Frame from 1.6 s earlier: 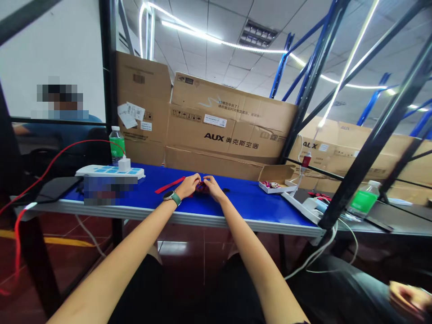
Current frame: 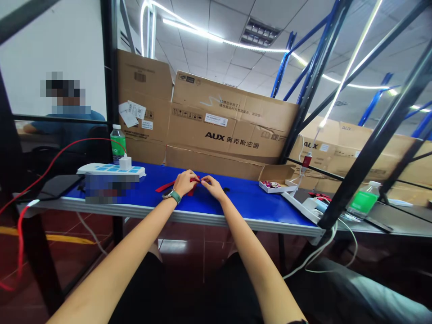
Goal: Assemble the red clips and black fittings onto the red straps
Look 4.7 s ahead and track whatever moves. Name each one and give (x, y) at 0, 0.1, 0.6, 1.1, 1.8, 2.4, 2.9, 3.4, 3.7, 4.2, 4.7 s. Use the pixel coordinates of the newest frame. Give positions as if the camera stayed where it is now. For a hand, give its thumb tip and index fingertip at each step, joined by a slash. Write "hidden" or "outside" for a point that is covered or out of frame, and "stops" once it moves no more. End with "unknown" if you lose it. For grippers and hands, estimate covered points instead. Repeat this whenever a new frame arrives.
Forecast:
red strap with black fittings: (199, 181) (199, 182) (216, 179) (212, 179) (212, 180) stops
red strap: (190, 193) (190, 193) (190, 193) (197, 193) (195, 195) (196, 195) (197, 193) (198, 197) (196, 193) (216, 191) (219, 194)
left hand: (197, 181)/(199, 181) (195, 180)/(198, 180) (196, 187)/(199, 188) (199, 187)/(202, 189) (199, 187)/(202, 189) (196, 188)/(201, 189) (195, 188)/(202, 189) (203, 192)/(202, 190) (201, 189)/(202, 190) (207, 195)/(211, 194) (212, 193)/(214, 194)
right hand: (202, 182)/(201, 181) (201, 186)/(199, 181) (216, 179)/(216, 177) (215, 178)/(215, 178) (211, 182)/(213, 176) (203, 187)/(210, 183) (213, 183)/(211, 177) (229, 182)/(227, 183) (211, 191)/(211, 184) (228, 188)/(228, 185) (234, 187)/(233, 187)

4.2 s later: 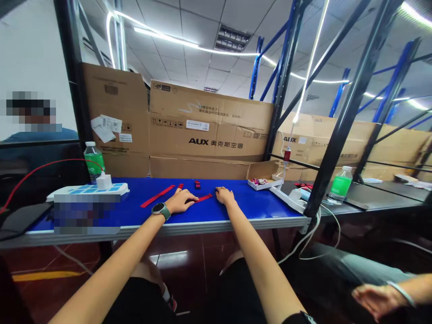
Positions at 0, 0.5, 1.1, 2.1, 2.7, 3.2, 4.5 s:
red strap: (203, 198) (207, 201) (202, 200) (184, 187) (184, 191) (184, 190) (182, 197)
black plastic fitting: hidden (220, 194) (196, 185) (177, 188) (180, 189) (182, 187) (186, 187)
left hand: (195, 203)/(199, 201) (200, 200)/(203, 200) (198, 189)/(198, 184) (176, 186)/(178, 187) (182, 189)/(182, 190) (183, 191)/(187, 188) (182, 188)/(187, 187)
right hand: (217, 192)/(217, 189) (223, 190)/(222, 190) (198, 182)/(198, 185) (186, 187)/(187, 188) (184, 191)/(185, 191) (186, 187)/(183, 188) (188, 187)/(186, 188)

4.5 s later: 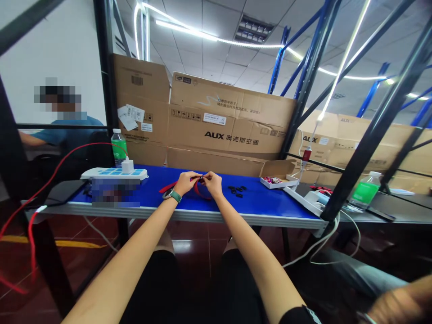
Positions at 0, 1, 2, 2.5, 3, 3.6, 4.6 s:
red strap: (198, 186) (199, 192) (199, 178) (213, 194) (213, 193) (211, 192) (206, 183)
black plastic fitting: hidden hidden hidden hidden hidden (242, 183) (226, 163)
left hand: (199, 178)/(202, 177) (198, 176)/(201, 177) (196, 178)/(198, 176) (203, 190)/(206, 188) (206, 191)/(205, 193) (207, 188)/(208, 190) (211, 185)/(212, 185)
right hand: (203, 178)/(201, 179) (200, 176)/(202, 176) (199, 180)/(201, 175) (221, 176)/(215, 170) (238, 188)/(237, 187) (242, 184)/(237, 182) (228, 166)/(229, 164)

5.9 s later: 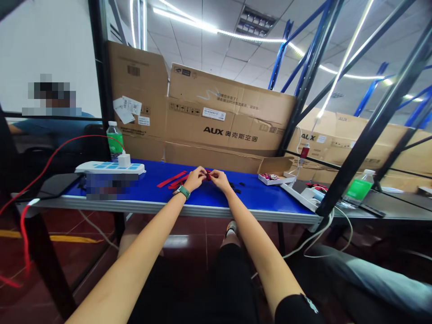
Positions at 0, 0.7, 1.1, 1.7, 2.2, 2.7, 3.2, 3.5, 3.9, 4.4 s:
red strap: (207, 176) (208, 180) (214, 183) (214, 184) (205, 176) (206, 173) (206, 172) (205, 172) (205, 172) (207, 175)
left hand: (205, 178)/(208, 175) (208, 184)/(207, 180) (207, 185)/(206, 179) (210, 186)/(208, 183) (205, 172)/(206, 174) (205, 173)/(207, 172) (205, 172)/(207, 170) (203, 169)/(205, 168) (203, 170)/(205, 170) (205, 174)/(208, 174)
right hand: (208, 177)/(208, 177) (210, 180)/(210, 181) (222, 175)/(222, 174) (220, 175)/(217, 171) (208, 177)/(205, 176) (209, 175)/(208, 176) (209, 174)/(207, 175) (210, 172)/(208, 173) (208, 173)/(208, 175) (209, 176)/(208, 178)

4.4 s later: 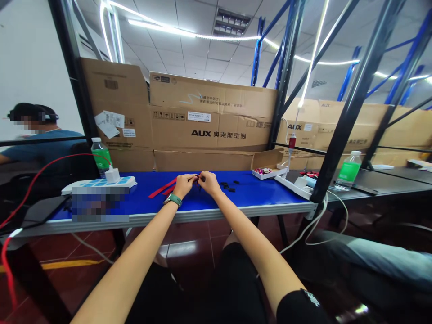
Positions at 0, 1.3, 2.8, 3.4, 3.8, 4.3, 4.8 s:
right hand: (200, 179)/(200, 181) (198, 178)/(199, 176) (199, 175)/(199, 175) (198, 176)/(198, 175) (198, 177)/(200, 178) (198, 178)/(199, 174) (199, 174)/(203, 172)

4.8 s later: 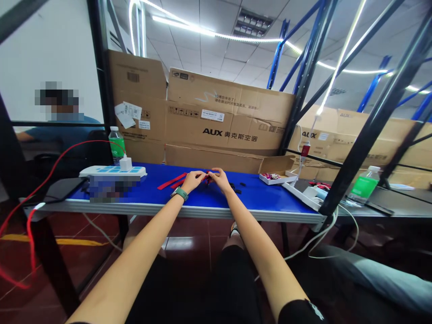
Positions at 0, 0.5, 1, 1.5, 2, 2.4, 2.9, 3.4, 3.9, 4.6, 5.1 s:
red strap: (207, 176) (205, 178) (206, 179) (208, 179) (219, 177) (217, 176) stops
red strap: (178, 184) (178, 184) (178, 184) (178, 184) (201, 178) (200, 178) (207, 182) (215, 187) (216, 187) (216, 187) (207, 187)
black plastic fitting: hidden hidden hidden hidden hidden hidden hidden hidden hidden (234, 185) (196, 172)
left hand: (206, 175)/(208, 176) (203, 176)/(205, 177) (202, 175)/(204, 175) (197, 179)/(199, 178) (196, 180)/(198, 180) (197, 182)/(198, 182) (202, 185)/(207, 185) (207, 186)/(211, 187) (204, 183)/(208, 187) (207, 184)/(210, 185) (197, 173)/(199, 173)
right hand: (208, 172)/(212, 170) (205, 175)/(208, 174) (208, 172)/(211, 172) (206, 179)/(211, 179) (220, 181)/(217, 178) (220, 179)/(218, 178) (222, 179)/(222, 176) (232, 179)/(230, 175) (233, 183)/(233, 181) (234, 186)/(233, 183) (202, 182)/(200, 181)

